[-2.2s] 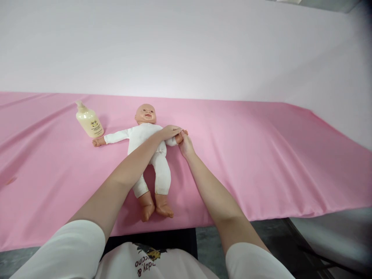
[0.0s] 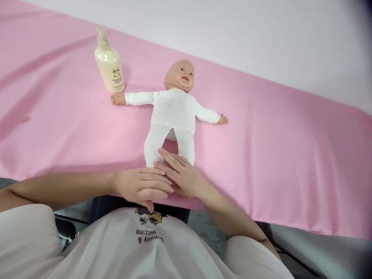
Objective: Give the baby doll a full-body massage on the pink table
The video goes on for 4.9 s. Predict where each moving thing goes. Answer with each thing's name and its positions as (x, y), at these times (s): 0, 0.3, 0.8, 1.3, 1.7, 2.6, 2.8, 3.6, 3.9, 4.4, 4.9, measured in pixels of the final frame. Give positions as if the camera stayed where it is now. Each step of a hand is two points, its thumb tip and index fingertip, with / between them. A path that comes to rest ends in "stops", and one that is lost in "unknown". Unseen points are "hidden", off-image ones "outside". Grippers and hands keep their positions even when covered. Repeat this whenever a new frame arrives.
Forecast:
left hand: (156, 215)/(163, 199) (161, 200)/(169, 182) (156, 193)/(162, 184) (156, 193)/(156, 187) (156, 199)/(158, 189) (156, 186)/(156, 185) (156, 185)/(154, 185) (156, 188)/(158, 185) (157, 191)/(167, 183) (154, 195)/(171, 180) (155, 189)/(171, 179)
right hand: (162, 179)/(153, 162) (163, 184)/(157, 167) (164, 185)/(166, 185) (161, 186)/(162, 185) (163, 183)/(164, 184) (165, 175)/(164, 177) (168, 170)/(166, 172) (172, 155)/(178, 136) (177, 153)/(179, 138) (190, 163)/(181, 156) (172, 174)/(166, 170)

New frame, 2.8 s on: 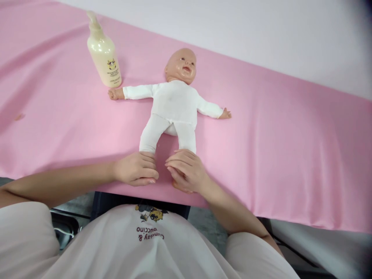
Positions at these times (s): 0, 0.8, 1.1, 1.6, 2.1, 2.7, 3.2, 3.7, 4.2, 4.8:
left hand: (156, 182)/(154, 182) (156, 186)/(158, 183) (157, 188)/(167, 180) (153, 193)/(171, 177) (155, 187)/(171, 177) (156, 183)/(166, 183) (155, 185)/(162, 185) (158, 184)/(167, 182) (158, 187)/(162, 185) (158, 191)/(153, 187)
right hand: (168, 167)/(166, 169) (172, 151)/(178, 132) (177, 150)/(180, 134) (191, 160)/(182, 152) (172, 172)/(166, 167) (168, 189)/(171, 174) (167, 187)/(171, 180) (172, 185)/(174, 181) (169, 177)/(165, 184) (164, 178)/(160, 183)

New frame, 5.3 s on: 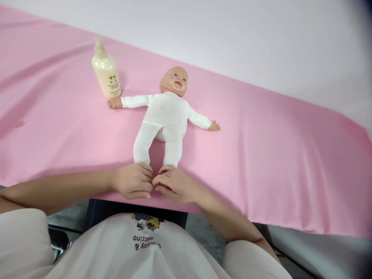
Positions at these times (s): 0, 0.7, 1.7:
left hand: (151, 196)/(146, 196) (156, 194)/(152, 196) (153, 177)/(148, 191)
right hand: (156, 185)/(152, 189) (154, 198)/(158, 199) (181, 150)/(176, 154)

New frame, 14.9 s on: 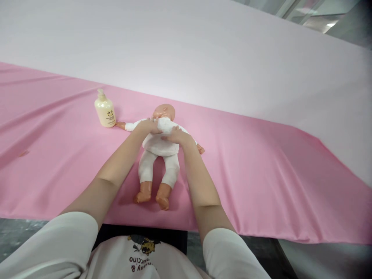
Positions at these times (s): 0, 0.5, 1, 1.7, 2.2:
left hand: (164, 132)/(159, 118) (166, 147)/(165, 148) (160, 126)/(156, 132) (154, 129)/(154, 128) (164, 152)/(160, 147)
right hand: (162, 137)/(173, 126) (159, 130)/(161, 117) (152, 138)/(161, 129) unknown

